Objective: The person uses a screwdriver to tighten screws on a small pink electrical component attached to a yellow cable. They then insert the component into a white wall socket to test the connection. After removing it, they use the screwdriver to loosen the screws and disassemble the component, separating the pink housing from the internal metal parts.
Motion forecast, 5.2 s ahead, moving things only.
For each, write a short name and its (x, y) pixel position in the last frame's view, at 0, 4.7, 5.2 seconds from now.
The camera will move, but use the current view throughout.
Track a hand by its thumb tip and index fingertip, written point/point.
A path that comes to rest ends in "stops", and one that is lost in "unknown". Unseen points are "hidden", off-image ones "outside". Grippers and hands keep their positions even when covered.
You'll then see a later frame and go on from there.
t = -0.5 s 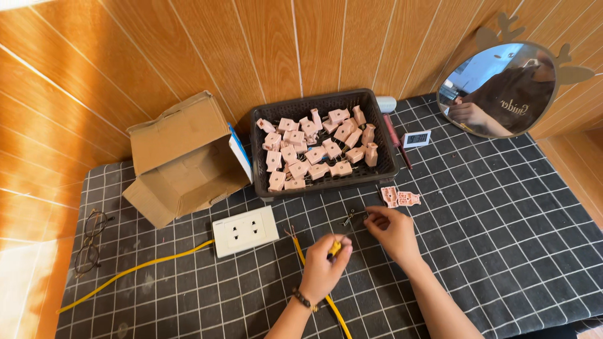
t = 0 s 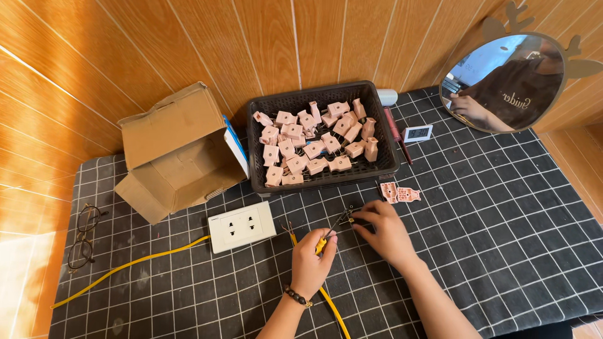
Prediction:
right hand: (355, 227)/(353, 215) (391, 297)/(393, 276) (398, 199)/(401, 184)

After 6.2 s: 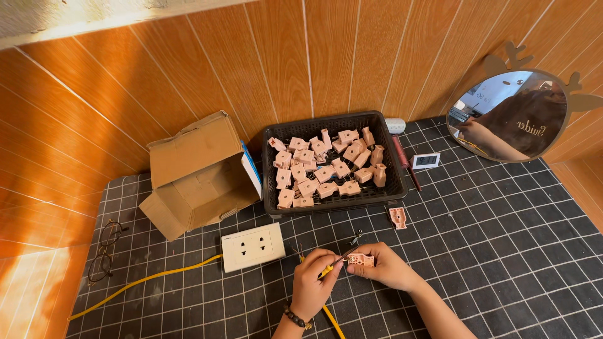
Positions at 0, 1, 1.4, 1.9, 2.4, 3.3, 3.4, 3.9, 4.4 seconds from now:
yellow and blue screwdriver: (328, 269) (317, 266) (330, 256) (335, 264) (334, 266) (336, 264) (336, 264) (337, 266) (326, 255)
pink plug housing base: (361, 260) (364, 244) (372, 233) (374, 230) (373, 231) (375, 232) (374, 233) (368, 239) (367, 241)
metal plug prong: (345, 260) (360, 237) (366, 227) (369, 224) (366, 226) (368, 226) (368, 227) (362, 232) (361, 235)
left hand: (341, 263)/(340, 260) (329, 258)/(322, 238) (332, 261)/(333, 249) (340, 267)/(336, 256) (340, 266)/(338, 257) (338, 265)/(338, 258) (337, 266)/(337, 259) (339, 268)/(340, 261) (328, 259)/(325, 244)
right hand: (347, 269)/(344, 267) (360, 244)/(352, 250) (370, 234)/(361, 233) (370, 233)/(363, 229) (369, 236)/(364, 227) (372, 235)/(368, 229) (371, 233)/(365, 232) (365, 238)/(358, 241) (365, 240)/(356, 243)

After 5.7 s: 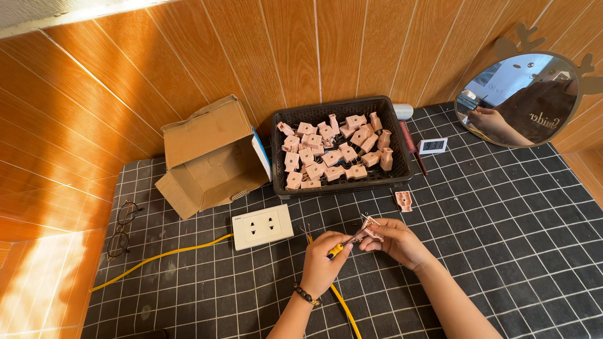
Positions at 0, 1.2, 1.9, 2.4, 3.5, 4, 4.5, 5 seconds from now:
yellow and blue screwdriver: (337, 250) (337, 248) (331, 236) (338, 240) (341, 235) (341, 234) (340, 234) (355, 246)
pink plug housing base: (372, 229) (361, 243) (379, 215) (378, 211) (378, 213) (378, 212) (376, 214) (400, 198)
metal plug prong: (366, 218) (358, 234) (375, 207) (375, 204) (375, 204) (375, 203) (372, 206) (400, 190)
metal plug prong: (356, 237) (350, 240) (383, 207) (383, 204) (371, 206) (371, 205) (369, 207) (395, 192)
left hand: (351, 245)/(353, 238) (345, 243)/(347, 238) (337, 240)/(330, 237) (342, 247)/(337, 238) (340, 240)/(338, 233) (337, 239)/(341, 233) (337, 238)/(339, 231) (354, 252)/(356, 243)
right hand: (371, 226)/(359, 233) (355, 247)/(358, 257) (375, 216)/(369, 213) (375, 214)/(370, 207) (374, 218)/(373, 212) (374, 218)/(374, 212) (373, 220)/(373, 214) (397, 203)/(399, 200)

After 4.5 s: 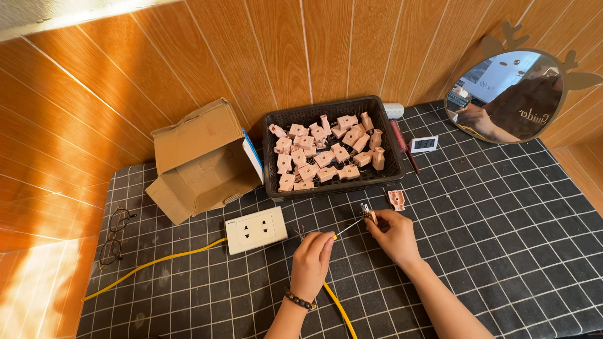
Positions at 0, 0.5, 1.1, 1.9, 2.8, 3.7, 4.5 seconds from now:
yellow and blue screwdriver: (334, 237) (349, 249) (365, 269) (352, 266) stops
pink plug housing base: (370, 216) (394, 199) (390, 201) (362, 232) (357, 231) (349, 233) (368, 214)
pink plug housing cover: (397, 200) (397, 200) (395, 202) (349, 233) (343, 237) (346, 232) (367, 213)
metal plug prong: (366, 207) (394, 191) (388, 195) (363, 219) (355, 219) (348, 221) (368, 204)
metal plug prong: (363, 209) (389, 193) (383, 198) (356, 220) (349, 221) (341, 222) (361, 206)
left hand: (331, 241)/(334, 234) (349, 254)/(350, 246) (363, 270)/(368, 265) (357, 255)/(340, 227) (347, 249)/(337, 232) (352, 249)/(346, 232) (365, 264)/(355, 234)
right hand: (367, 221)/(367, 216) (390, 203)/(393, 201) (390, 208)/(389, 201) (361, 235)/(355, 234) (353, 234)/(346, 234) (346, 244)/(339, 232) (367, 220)/(363, 213)

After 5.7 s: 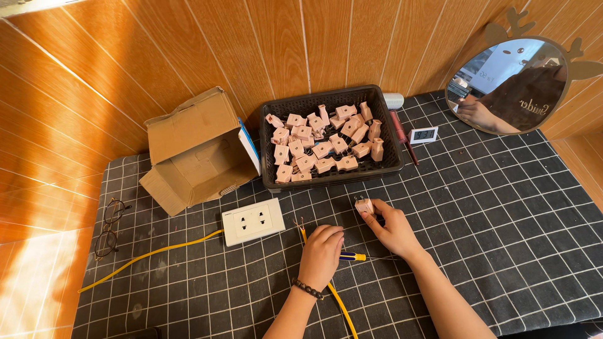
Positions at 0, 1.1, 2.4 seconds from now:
pink plug housing base: (365, 207) (362, 210) (344, 221)
pink plug housing cover: (364, 205) (361, 208) (344, 219)
right hand: (363, 214)/(362, 208) (361, 217)/(360, 207) (344, 232)/(338, 220)

